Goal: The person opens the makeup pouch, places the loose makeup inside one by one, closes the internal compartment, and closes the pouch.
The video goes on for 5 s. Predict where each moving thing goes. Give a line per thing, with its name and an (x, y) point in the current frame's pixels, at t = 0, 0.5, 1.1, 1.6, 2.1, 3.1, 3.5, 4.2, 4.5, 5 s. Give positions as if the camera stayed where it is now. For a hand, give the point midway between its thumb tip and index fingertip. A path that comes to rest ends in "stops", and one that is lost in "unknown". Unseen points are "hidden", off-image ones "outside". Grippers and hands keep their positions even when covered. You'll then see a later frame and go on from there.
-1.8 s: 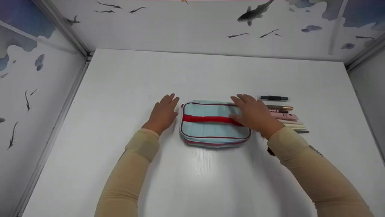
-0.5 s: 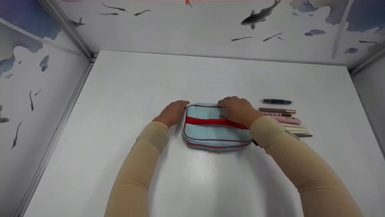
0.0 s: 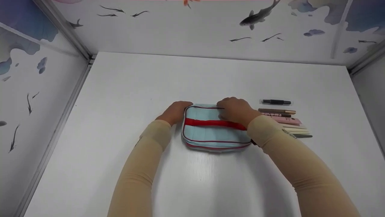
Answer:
left hand: (194, 109) (196, 109) (193, 109) (192, 109) (190, 111) (185, 122) (185, 129) (187, 148) (189, 151) (192, 153)

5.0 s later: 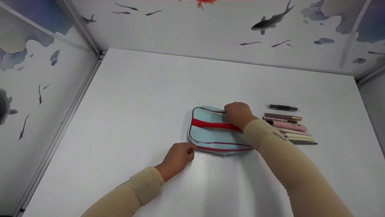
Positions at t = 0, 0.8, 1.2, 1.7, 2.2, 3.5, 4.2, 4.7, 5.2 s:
light blue makeup pouch with red trim: (221, 130) (220, 134) (219, 134) (220, 133) (219, 131) (221, 115) (222, 115) (226, 114) (229, 114)
left hand: (197, 152) (188, 130) (188, 119) (190, 113) (194, 116) (208, 142) (202, 138) (198, 126) (198, 121)
right hand: (229, 117) (234, 125) (236, 129) (236, 128) (236, 127) (240, 116) (240, 119) (243, 122) (242, 125)

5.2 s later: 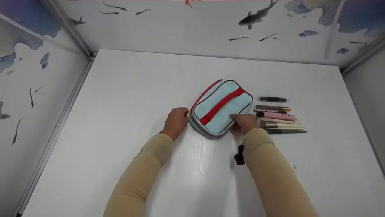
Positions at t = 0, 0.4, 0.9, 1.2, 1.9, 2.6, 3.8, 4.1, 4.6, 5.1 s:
light blue makeup pouch with red trim: (221, 108) (222, 106) (218, 104) (216, 104) stops
left hand: (191, 117) (195, 124) (199, 134) (203, 136) (210, 136) (211, 136) (183, 118) (181, 100) (196, 92) (195, 98)
right hand: (235, 118) (236, 115) (232, 115) (228, 115) (226, 115) (226, 115) (226, 116) stops

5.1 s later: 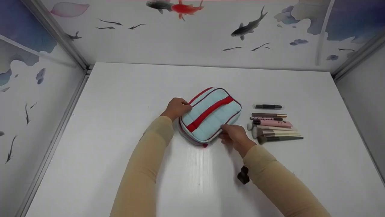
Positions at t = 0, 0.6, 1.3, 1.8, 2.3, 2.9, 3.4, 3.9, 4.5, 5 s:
light blue makeup pouch with red trim: (211, 115) (209, 120) (208, 125) (209, 127) (211, 129) stops
left hand: (192, 108) (191, 117) (191, 130) (195, 136) (202, 141) (207, 149) (196, 138) (181, 110) (192, 103) (196, 105)
right hand: (225, 128) (227, 128) (228, 126) (231, 123) (231, 120) (228, 118) (233, 117) (245, 127) (243, 147) (239, 151)

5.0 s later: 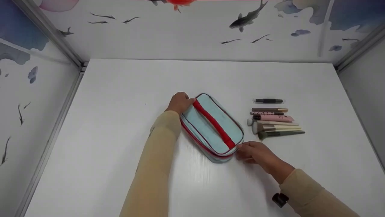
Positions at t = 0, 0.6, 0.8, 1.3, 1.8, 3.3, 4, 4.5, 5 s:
left hand: (194, 101) (194, 101) (193, 102) (187, 104) (182, 110) (177, 125) (172, 128) stops
right hand: (239, 147) (238, 145) (238, 143) (239, 135) (239, 128) (239, 123) (243, 123) (243, 125) (240, 127)

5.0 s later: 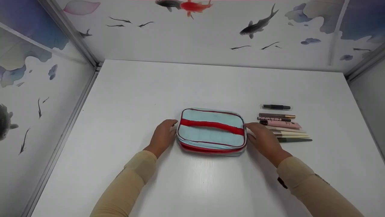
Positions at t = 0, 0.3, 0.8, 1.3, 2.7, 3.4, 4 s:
left hand: (180, 127) (180, 125) (180, 120) (182, 111) (186, 102) (187, 100) (189, 102)
right hand: (247, 131) (247, 130) (249, 127) (250, 122) (248, 112) (248, 112) (249, 116)

